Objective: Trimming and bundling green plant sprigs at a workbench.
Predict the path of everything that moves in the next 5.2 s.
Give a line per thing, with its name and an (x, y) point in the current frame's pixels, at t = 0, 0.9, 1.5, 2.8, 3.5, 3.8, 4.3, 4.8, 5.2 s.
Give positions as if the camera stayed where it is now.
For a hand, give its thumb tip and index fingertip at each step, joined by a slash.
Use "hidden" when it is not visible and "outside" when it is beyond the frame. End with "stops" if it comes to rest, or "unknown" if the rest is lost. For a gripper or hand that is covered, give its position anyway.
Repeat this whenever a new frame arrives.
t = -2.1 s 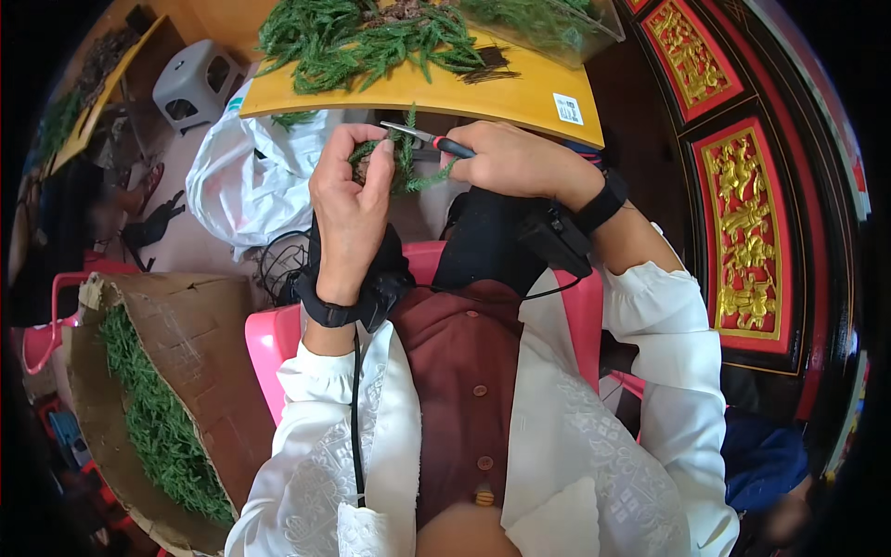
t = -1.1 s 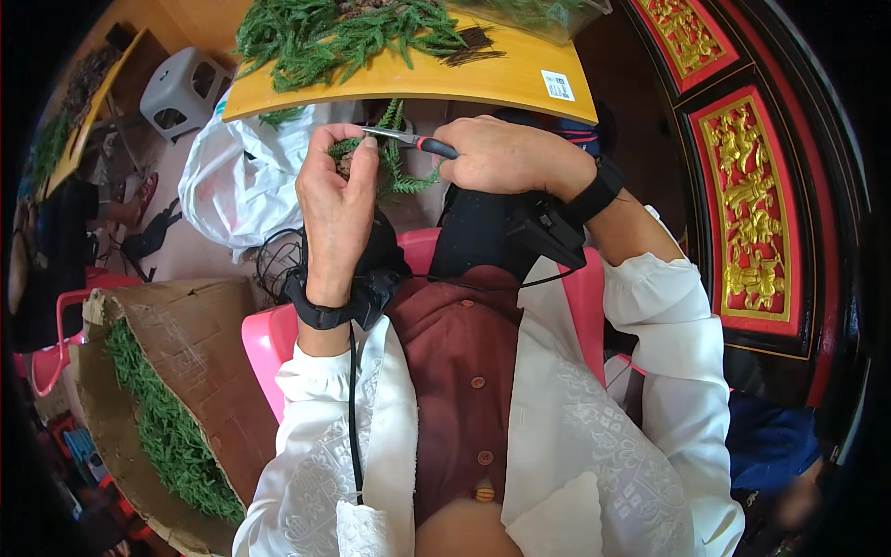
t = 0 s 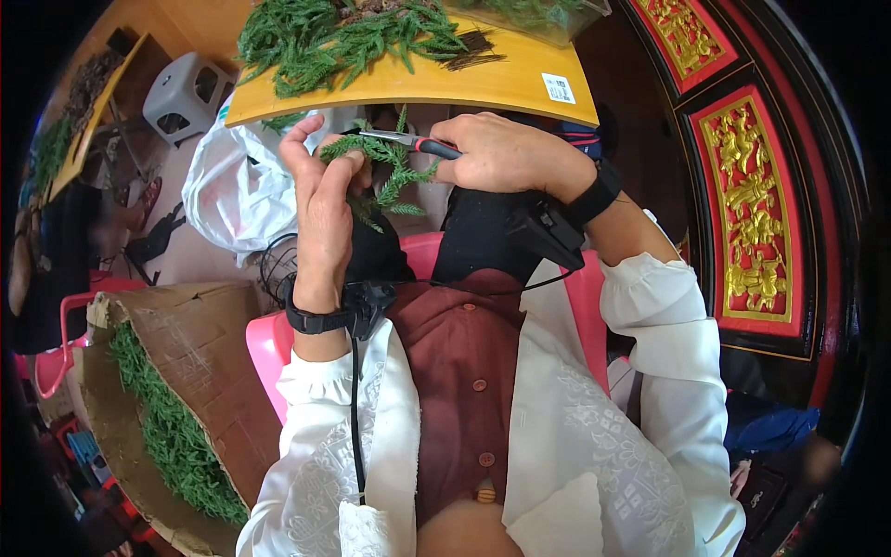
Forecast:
red and black needle-nose pliers: (415, 142) (415, 129) (431, 115) hidden (530, 59) stops
green sprig with pine cone attached: (381, 157) (389, 151) (396, 134) hidden hidden hidden hidden hidden hidden
left hand: (355, 152)/(323, 120) (365, 149)/(357, 123) (366, 148)/(343, 125) (395, 144)/(386, 131) (422, 190)/(424, 190) (427, 177)/(429, 178) (435, 205)/(436, 205) (453, 177)/(453, 175) (455, 169)/(452, 167)
right hand: (441, 173)/(449, 164) (436, 160)/(446, 155) (457, 138)/(461, 136) (508, 56)/(530, 43) (501, 98)/(505, 93) (509, 113)/(514, 100) (486, 146)/(503, 123) (476, 145)/(483, 123) (488, 137)/(495, 129)

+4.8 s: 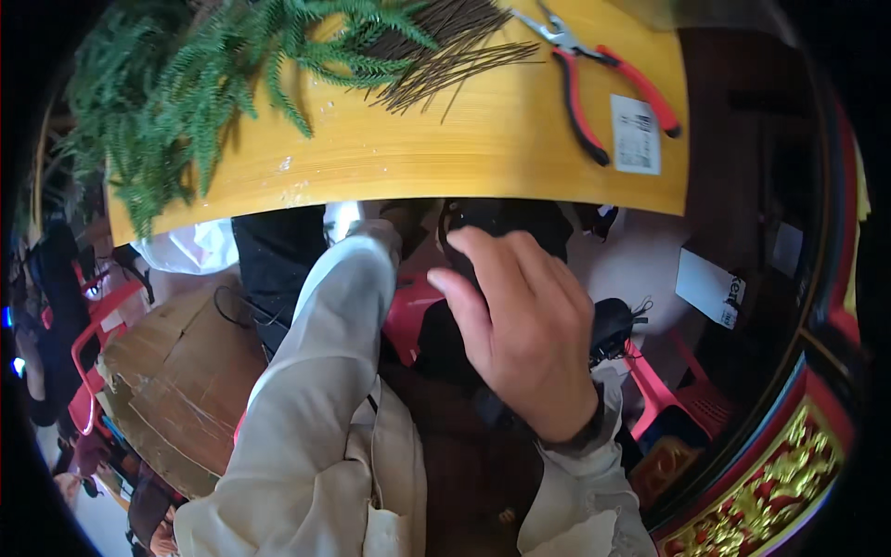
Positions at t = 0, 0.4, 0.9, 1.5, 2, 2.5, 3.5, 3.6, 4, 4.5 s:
thin brown wire: hidden hidden (403, 228) (404, 225) (388, 244) (374, 294) (369, 292) (359, 302) (353, 318) (319, 328)
small brown pine cone: hidden hidden hidden hidden (309, 201) (339, 260) (350, 288) (342, 291) (336, 304) (330, 321)
left hand: (442, 205)/(442, 197) (441, 205)/(439, 197) (300, 137)/(305, 135) outside (285, 232)/(295, 167) (323, 298)/(317, 219) (324, 303)/(331, 260) (310, 303)/(318, 264) (299, 314)/(310, 277) (299, 333)/(319, 287)
right hand: (450, 282)/(466, 245) (481, 234)/(497, 217) (439, 245)/(434, 236) (443, 246)/(434, 239) (436, 270)/(421, 255) (408, 297)/(402, 296) (394, 294)/(395, 292) (387, 306)/(386, 305) (377, 314)/(382, 314) (378, 321)/(380, 318)

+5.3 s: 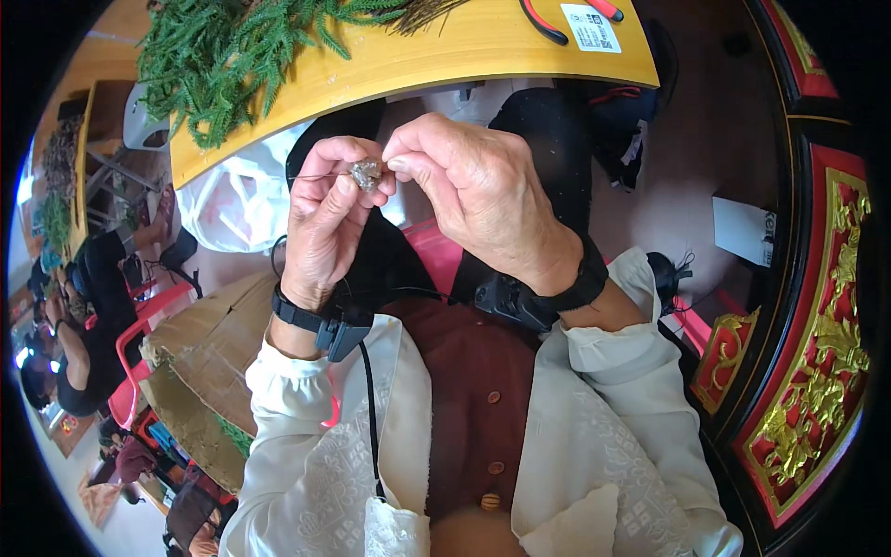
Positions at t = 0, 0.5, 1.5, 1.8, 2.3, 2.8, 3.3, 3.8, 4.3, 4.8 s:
thin brown wire: (354, 173) (363, 165) (398, 177) (380, 169) (384, 179) (392, 157) (404, 156) (389, 175) (395, 174) (397, 175)
small brown pine cone: (366, 173) (374, 176) (384, 194) (373, 192) (378, 196) (395, 193) (391, 195) (386, 197) (381, 199) (393, 190)
left hand: (343, 181)/(359, 154) (353, 177)/(370, 153) (366, 172)/(381, 171) (348, 173)/(360, 171) (357, 180)/(363, 176) (389, 179)/(381, 153) (392, 184)/(403, 191) (381, 181)/(393, 189) (377, 186)/(402, 194) (387, 189)/(400, 195)
right hand: (405, 156)/(404, 151) (409, 150)/(405, 146) (428, 155)/(423, 156) (420, 147)/(416, 141) (415, 158)/(409, 151) (405, 162)/(400, 154) (410, 159)/(409, 153) (403, 173)/(400, 167) (413, 173)/(397, 167) (419, 172)/(413, 168)

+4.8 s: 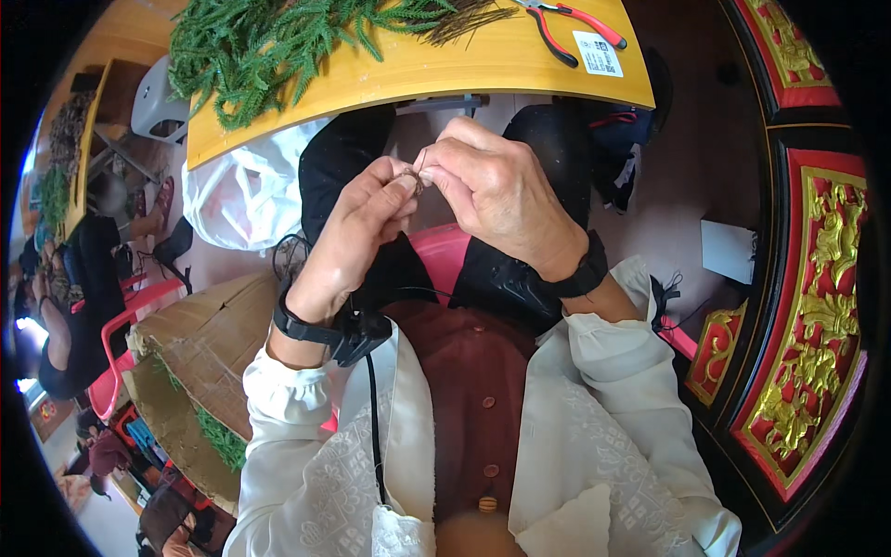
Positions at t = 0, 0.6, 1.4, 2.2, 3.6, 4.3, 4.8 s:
thin brown wire: (419, 171) (417, 162) (446, 177) (390, 144) (417, 126) (436, 113) (477, 88)
small brown pine cone: (414, 185) (404, 175) (419, 195) (383, 168) (410, 171) (429, 151) (457, 153)
green conifer sprig: hidden hidden hidden hidden hidden (318, 4) (375, 121)
left hand: (409, 183)/(420, 191) (407, 175)/(392, 144) (415, 185)/(436, 182) (390, 172)/(366, 144) outside (253, 2)/outside (324, 145)/(347, 129)
right hand: (440, 170)/(436, 166) (457, 146)/(434, 134) (453, 180)/(436, 167) (409, 153)/(405, 128) (428, 142)/(414, 144) (447, 123)/(432, 128) (485, 112)/(458, 103)

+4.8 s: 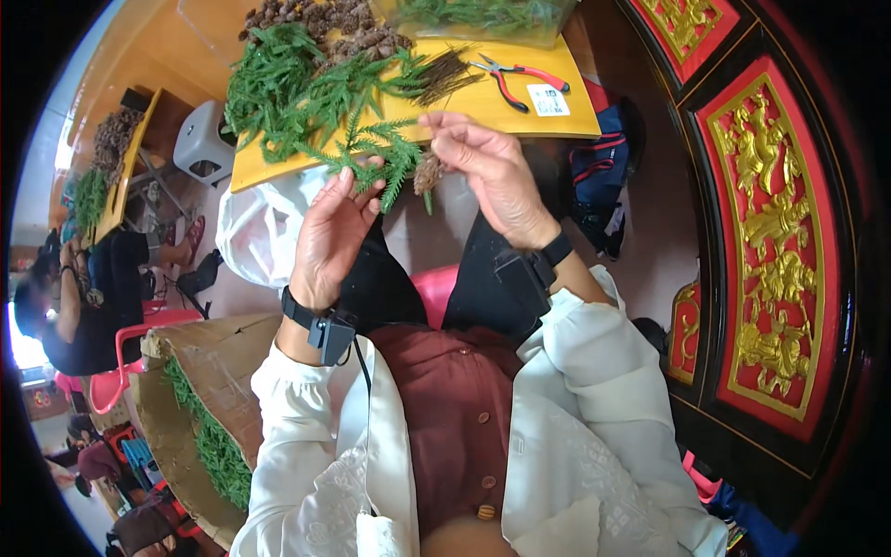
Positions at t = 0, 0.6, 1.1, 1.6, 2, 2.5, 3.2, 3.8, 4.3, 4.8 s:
thin brown wire: (439, 127) (436, 166) hidden hidden hidden hidden hidden hidden hidden hidden
small brown pine cone: (427, 173) (437, 192) (418, 214) (436, 213) (439, 200) (443, 202) (451, 193) (435, 217) (438, 213) (441, 225)
green conifer sprig: (376, 157) (386, 168) (379, 157) (412, 185) (415, 186) (415, 188) (405, 190) (392, 187) (399, 186) (394, 196)
left hand: (340, 171)/(357, 162) (379, 198)/(377, 159) (380, 220)/(370, 157) (369, 179)/(360, 153) (384, 196)/(391, 182) (368, 194)/(377, 185) (347, 191)/(361, 193) (348, 189)/(364, 181) (364, 194)/(374, 181) (378, 191)/(348, 149)
right hand: (444, 142)/(428, 139) (443, 163)/(439, 174) (412, 205)/(412, 193) (429, 191)/(432, 192) (432, 176)/(424, 173) (434, 174)/(425, 175) (441, 172)/(442, 173) (425, 206)/(427, 197) (427, 201)/(435, 192) (430, 215)/(432, 205)

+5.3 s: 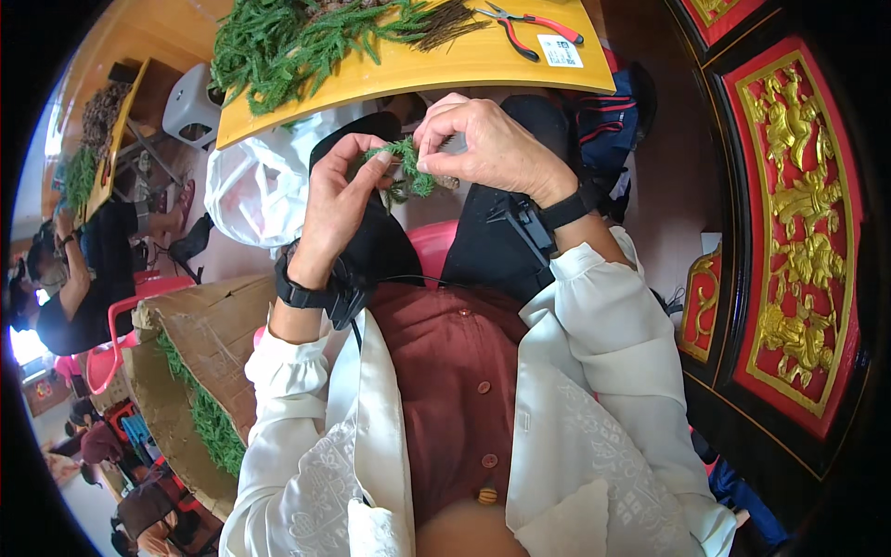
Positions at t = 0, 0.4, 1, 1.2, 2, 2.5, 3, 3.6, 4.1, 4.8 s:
small brown pine cone: (447, 180) (452, 180) (409, 166) (416, 184) (418, 180) (420, 182) (423, 185) (423, 156) (407, 185) hidden
green conifer sprig: (404, 164) (406, 170) (382, 156) (385, 145) (389, 142) (386, 152) (382, 173) (395, 148) (392, 136) (392, 161)
left hand: (387, 157)/(390, 151) (380, 155)/(384, 153) (367, 146)/(374, 134) (366, 151)/(368, 135) (351, 142)/(358, 131) (364, 155)/(359, 136) (369, 152)/(376, 140) (366, 147)/(374, 144) (362, 146)/(367, 140) (373, 154)/(383, 155)
right hand: (429, 168)/(434, 161) (437, 164)/(440, 158) (404, 143)/(405, 143) (402, 156)/(408, 155) (409, 149)/(417, 150) (410, 153)/(415, 153) (406, 167)/(408, 164) (415, 132)/(417, 131) (403, 154)/(408, 157) (403, 157)/(417, 150)

